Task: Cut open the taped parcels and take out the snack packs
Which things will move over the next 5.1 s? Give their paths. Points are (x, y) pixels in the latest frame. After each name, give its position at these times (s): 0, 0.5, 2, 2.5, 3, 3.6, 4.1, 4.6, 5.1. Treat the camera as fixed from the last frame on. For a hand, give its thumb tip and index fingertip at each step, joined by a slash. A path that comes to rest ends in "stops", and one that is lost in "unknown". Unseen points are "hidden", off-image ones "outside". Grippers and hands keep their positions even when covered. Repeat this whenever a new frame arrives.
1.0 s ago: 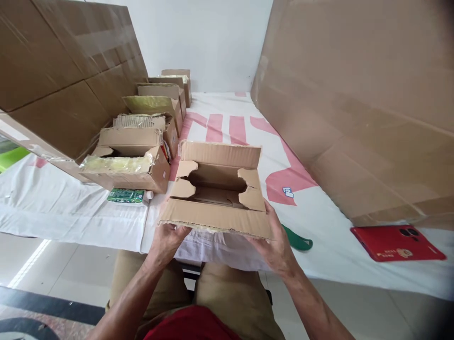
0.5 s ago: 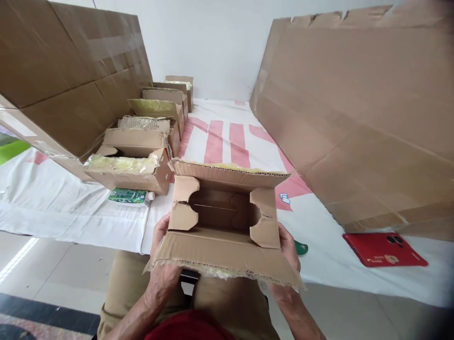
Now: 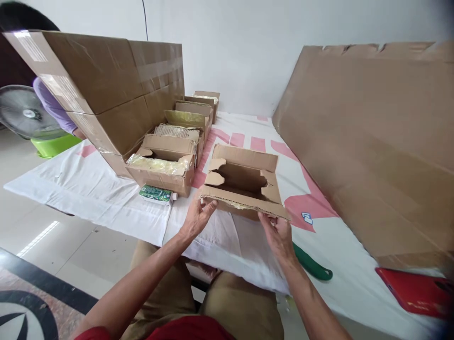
empty cardboard box with taped flaps: (243, 184) (241, 183) (137, 198) (139, 198) (139, 199) (150, 182) (158, 169) stops
left hand: (218, 198)/(213, 189) (197, 210)/(192, 191) unknown
right hand: (258, 209)/(261, 204) (261, 214)/(280, 195) (163, 237)/(177, 203) (166, 248)/(180, 215) (168, 244)/(179, 215) (175, 221)/(182, 196) (181, 200)/(188, 181) (183, 205)/(185, 188) (180, 207)/(183, 186)

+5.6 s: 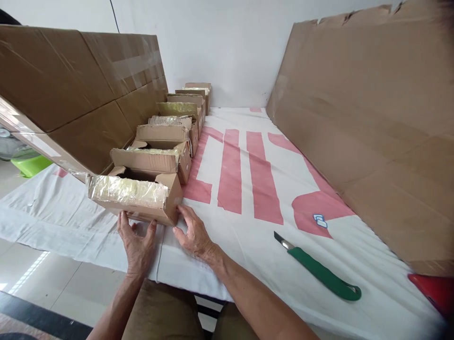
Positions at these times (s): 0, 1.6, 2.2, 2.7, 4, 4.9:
green utility knife: (320, 269) (320, 269) (302, 273) (313, 279) stops
left hand: (156, 221)/(124, 208) (149, 248)/(134, 230) (236, 277)/(239, 259) (238, 291)/(241, 274) (238, 290)/(240, 273) outside/(186, 321)
right hand: (175, 230)/(174, 205) (281, 269)/(270, 259) (309, 288)/(296, 266) (332, 218)/(325, 216) (310, 210)/(312, 212) (198, 260)/(195, 263)

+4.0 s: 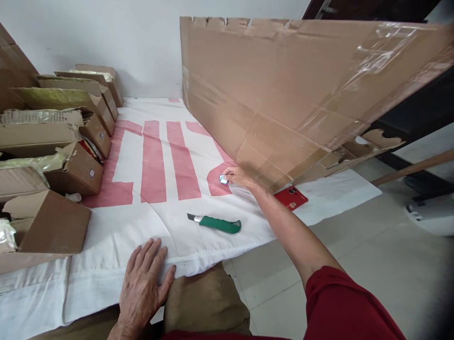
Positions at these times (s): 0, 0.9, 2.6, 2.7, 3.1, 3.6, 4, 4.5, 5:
taped cardboard snack parcel: hidden hidden hidden hidden (118, 244) (116, 237) (115, 231) (102, 236) (76, 245)
green utility knife: (216, 223) (216, 223) (216, 223) (216, 223) (216, 223) (216, 223) (215, 221) (153, 221) (122, 217)
left hand: (170, 263)/(169, 248) outside/(95, 328) outside outside (80, 285)/(81, 255) unknown
right hand: (219, 176)/(221, 177) (115, 260)/(116, 265) (131, 312)/(108, 284) (157, 286)/(146, 259) (193, 252)/(195, 227) (202, 236)/(197, 222) (218, 224)/(213, 215) (162, 222)/(152, 215) (121, 219)/(121, 217)

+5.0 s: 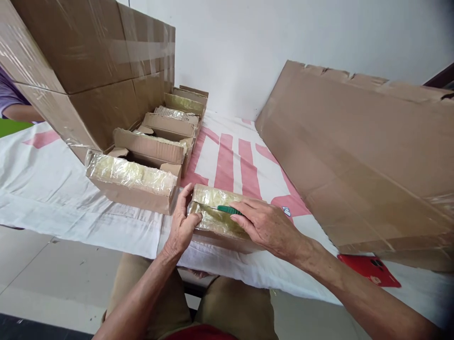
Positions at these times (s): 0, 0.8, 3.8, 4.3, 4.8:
taped cardboard snack parcel: (221, 217) (240, 223) hidden (222, 258) (245, 221)
green utility knife: (231, 210) (298, 209) (264, 239) (276, 231) hidden
left hand: (198, 213)/(191, 185) (208, 222)/(204, 198) unknown
right hand: (233, 212)/(228, 209) (295, 208)/(287, 206) (298, 227)/(287, 225) (275, 235)/(268, 234) unknown

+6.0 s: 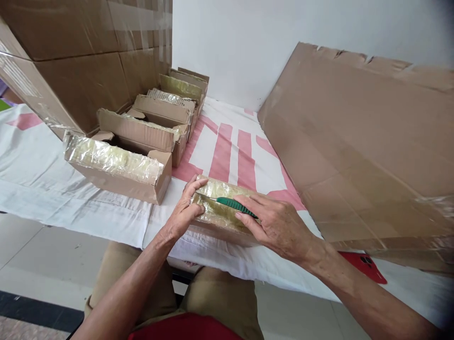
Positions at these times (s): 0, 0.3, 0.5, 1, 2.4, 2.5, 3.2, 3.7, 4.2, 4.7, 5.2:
taped cardboard snack parcel: (223, 212) (227, 212) (228, 213) (235, 216) (246, 224) (246, 223) (238, 230) (243, 225) (240, 215) (246, 220) (247, 219)
green utility knife: (233, 205) (227, 207) (244, 210) (300, 227) (287, 250) stops
red snack pack: hidden hidden hidden hidden hidden hidden (242, 212) (242, 212) (242, 212) (232, 207) (266, 199)
left hand: (201, 210)/(207, 182) (200, 209)/(206, 183) (199, 208)/(205, 184) (198, 206)/(200, 184) (205, 217)/(195, 201) (207, 218)/(198, 204) (183, 213)/(189, 208) (216, 230)/(233, 230) (205, 217)/(197, 193) (206, 222)/(197, 196) (203, 217)/(194, 196)
right hand: (238, 211)/(230, 202) (238, 214)/(238, 211) (254, 218)/(256, 219) (314, 235)/(309, 238) (289, 247)/(284, 227) (284, 242)/(282, 221) (279, 269)/(267, 264) (259, 230)/(255, 214) (262, 218)/(263, 197) (245, 208)/(245, 206) (275, 200)/(272, 205)

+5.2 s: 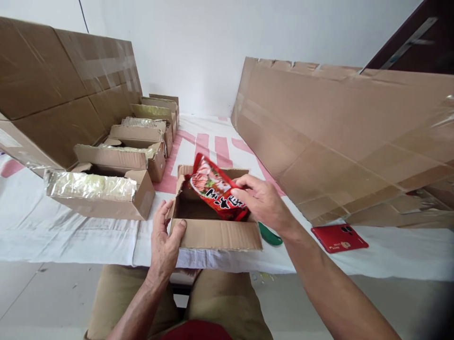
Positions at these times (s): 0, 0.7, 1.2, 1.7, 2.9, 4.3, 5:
empty cardboard box with taped flaps: (101, 186) (101, 186) (101, 186) (101, 186) (101, 186) (118, 157) (125, 146)
taped cardboard snack parcel: (216, 212) (222, 193) stops
red snack pack: (219, 190) (239, 258) (201, 255) hidden (105, 216) (125, 188) (133, 176)
left hand: (180, 219)/(172, 202) (156, 248)/(150, 205) (170, 245)/(167, 231) unknown
right hand: (232, 190)/(231, 194) (274, 238)/(277, 243) (270, 245)/(250, 199) (282, 204)/(282, 171) (136, 234)/(143, 209) (147, 195)/(148, 186) (151, 182)/(152, 175)

